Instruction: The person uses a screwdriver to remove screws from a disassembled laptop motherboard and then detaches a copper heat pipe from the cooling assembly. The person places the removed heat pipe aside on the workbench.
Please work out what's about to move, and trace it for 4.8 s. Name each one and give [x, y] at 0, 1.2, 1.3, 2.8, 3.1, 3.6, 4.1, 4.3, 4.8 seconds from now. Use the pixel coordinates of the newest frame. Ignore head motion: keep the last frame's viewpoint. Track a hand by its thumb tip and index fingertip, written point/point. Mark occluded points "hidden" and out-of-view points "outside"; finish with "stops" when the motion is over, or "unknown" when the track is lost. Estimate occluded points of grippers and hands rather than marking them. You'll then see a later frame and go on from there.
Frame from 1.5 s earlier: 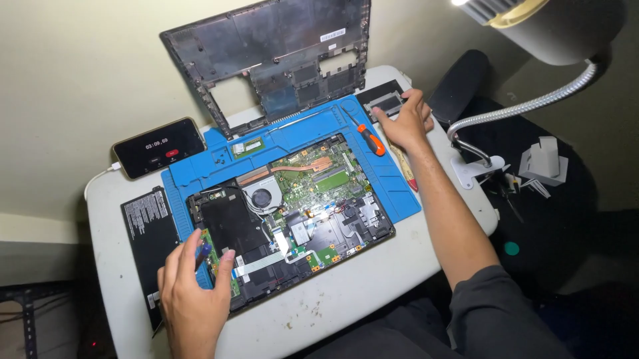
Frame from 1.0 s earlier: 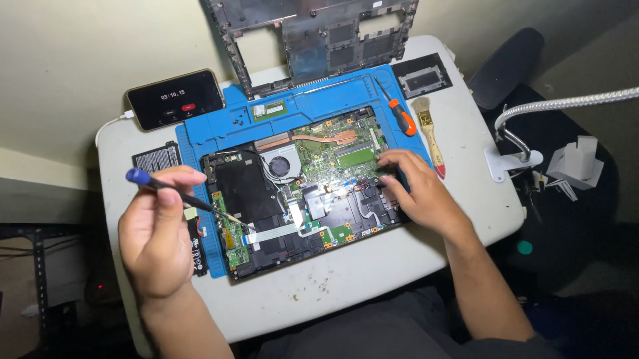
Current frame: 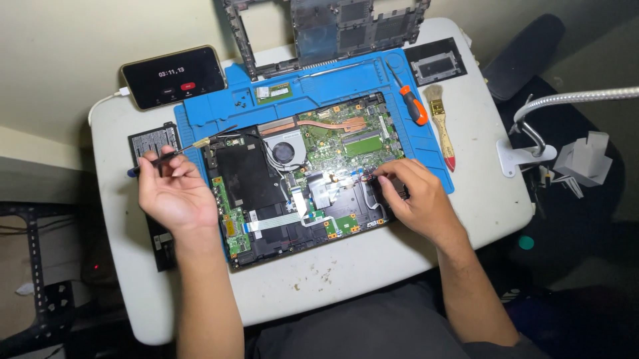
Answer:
blue-capped precision screwdriver: [180, 153] [176, 159] [177, 159] [139, 169] [147, 164] [154, 163] [151, 167] stops
left hand: [139, 161]/[151, 160] [145, 162]/[157, 162] [145, 163]/[157, 162] [110, 172]/[122, 166] [121, 166]/[135, 160] [131, 164]/[142, 158] [126, 169]/[139, 164] [117, 173]/[130, 165] [121, 168]/[131, 161]
right hand: [380, 178]/[374, 176] [324, 237]/[321, 205] [325, 238]/[321, 208] [313, 204]/[298, 197] unknown

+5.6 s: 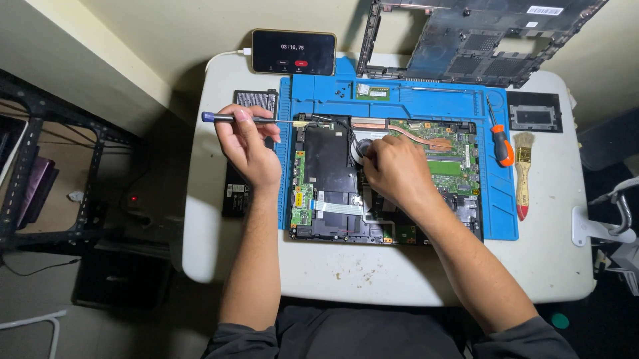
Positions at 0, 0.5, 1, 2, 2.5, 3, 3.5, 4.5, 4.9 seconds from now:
blue-capped precision screwdriver: [260, 120] [259, 121] [256, 120] [261, 121] [262, 122] [262, 123] [260, 123] [245, 124] [244, 122]
black and white antenna wires: [352, 140] [354, 128] [347, 129] [340, 121] [337, 120] [334, 121] [335, 116] [326, 118] [323, 120]
left hand: [238, 115]/[248, 112] [236, 116]/[246, 113] [234, 116]/[245, 114] [240, 114]/[251, 114] [241, 115]/[252, 114] [241, 116]/[252, 115] [238, 117]/[249, 114] [214, 119]/[226, 119] [213, 119]/[225, 119]
right hand: [368, 163]/[372, 160] [386, 141]/[388, 137] [346, 147]/[357, 128] [352, 127]/[354, 117] [343, 122]/[346, 121] [341, 122]/[344, 122] [338, 112]/[344, 111] [332, 119]/[334, 92] [329, 136]/[331, 121]

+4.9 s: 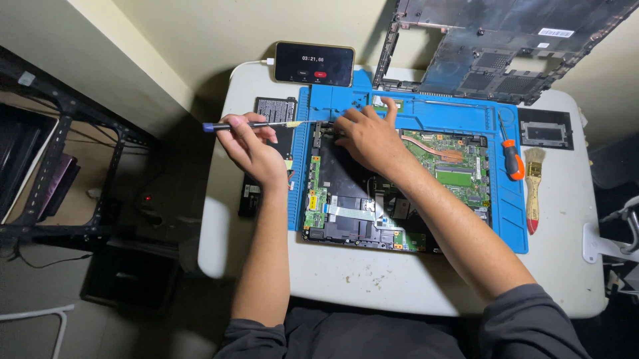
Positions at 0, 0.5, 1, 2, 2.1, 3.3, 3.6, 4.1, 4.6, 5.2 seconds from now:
blue-capped precision screwdriver: [262, 125] [284, 120] [287, 119] [293, 111] [310, 103] [327, 85] stops
black and white antenna wires: [335, 128] [366, 136] stops
left hand: [233, 120]/[244, 122] [278, 115]/[286, 117] [280, 113]/[287, 116] [294, 104]/[299, 104] [312, 95]/[318, 85] [345, 79]/[331, 53] [327, 83]/[335, 52] [330, 89]/[337, 56] [336, 90]/[330, 50] [330, 87]/[332, 51]
right hand: [341, 143]/[343, 128] [398, 177]/[401, 168] [419, 177]/[421, 171] [419, 178]/[421, 172] [418, 179]/[420, 172] [414, 178]/[419, 169] [411, 178]/[415, 168] [412, 177]/[414, 168] [411, 178]/[413, 167] [412, 177]/[415, 161]

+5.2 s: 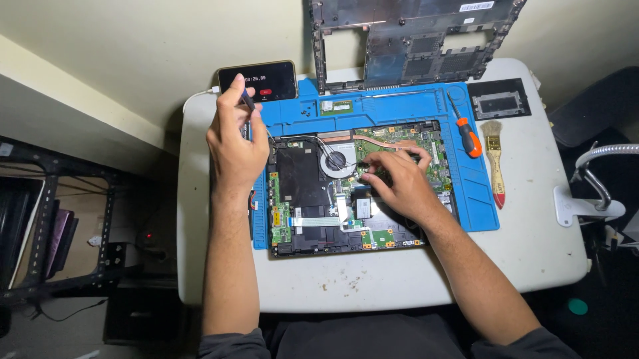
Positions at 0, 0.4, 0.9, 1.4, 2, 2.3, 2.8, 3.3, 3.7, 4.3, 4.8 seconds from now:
blue-capped precision screwdriver: [253, 110] [255, 109] [257, 108] [258, 109] [256, 109] [257, 110] [258, 111] [257, 111] [260, 113] [295, 140] [246, 133]
left hand: [254, 109]/[241, 78] [270, 104]/[243, 77] [271, 108]/[247, 78] [267, 112]/[248, 81] [260, 111]/[243, 80] [277, 109]/[244, 79] [276, 110]/[248, 82] [270, 108]/[250, 79] [272, 108]/[254, 85] [284, 131]/[239, 112] [246, 130]/[207, 119]

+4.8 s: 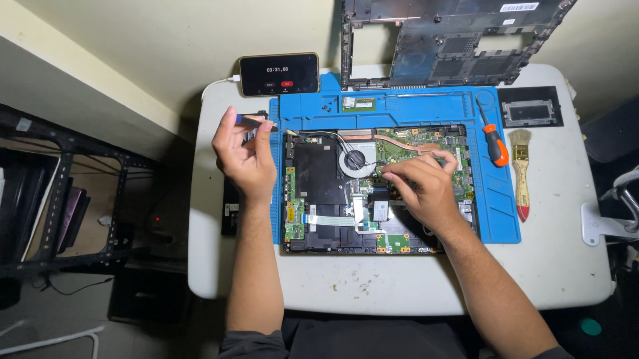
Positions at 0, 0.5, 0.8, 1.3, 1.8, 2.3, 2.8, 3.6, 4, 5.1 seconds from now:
blue-capped precision screwdriver: [268, 126] [271, 122] [274, 120] [285, 106] [288, 101] [299, 101] [283, 102] [292, 100] [286, 101] [284, 104]
left hand: [268, 123]/[229, 109] [271, 119]/[244, 101] [274, 119]/[250, 99] [284, 109]/[276, 81] [285, 102]/[285, 76] [299, 102]/[298, 75] [300, 98]/[274, 72] [301, 100]/[283, 73] [292, 103]/[278, 73] [294, 104]/[272, 77]

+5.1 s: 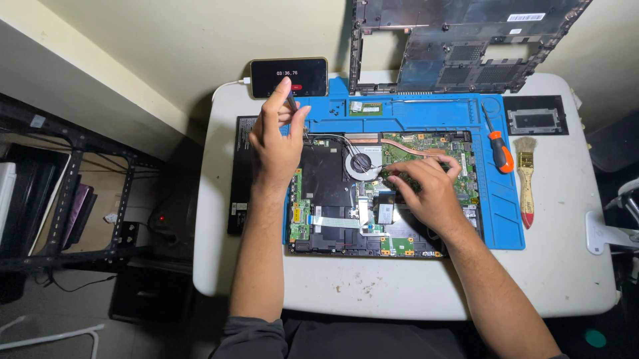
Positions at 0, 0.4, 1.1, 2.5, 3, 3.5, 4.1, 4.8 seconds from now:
blue-capped precision screwdriver: [294, 107] [300, 106] [294, 107] [337, 137] [328, 135] [331, 136] [480, 88] [475, 93]
left hand: [303, 107]/[283, 80] [303, 111]/[296, 81] [308, 109]/[285, 84] [336, 128]/[291, 102] [326, 125]/[282, 101] [329, 125]/[287, 101] [484, 89]/[488, 52] [476, 95]/[485, 59]
right hand: [391, 177]/[389, 170] [391, 176]/[389, 169] [391, 177]/[389, 168] [388, 179]/[388, 172] [500, 178]/[501, 175] [513, 191]/[515, 183] [460, 166]/[476, 139] [458, 165]/[479, 138]

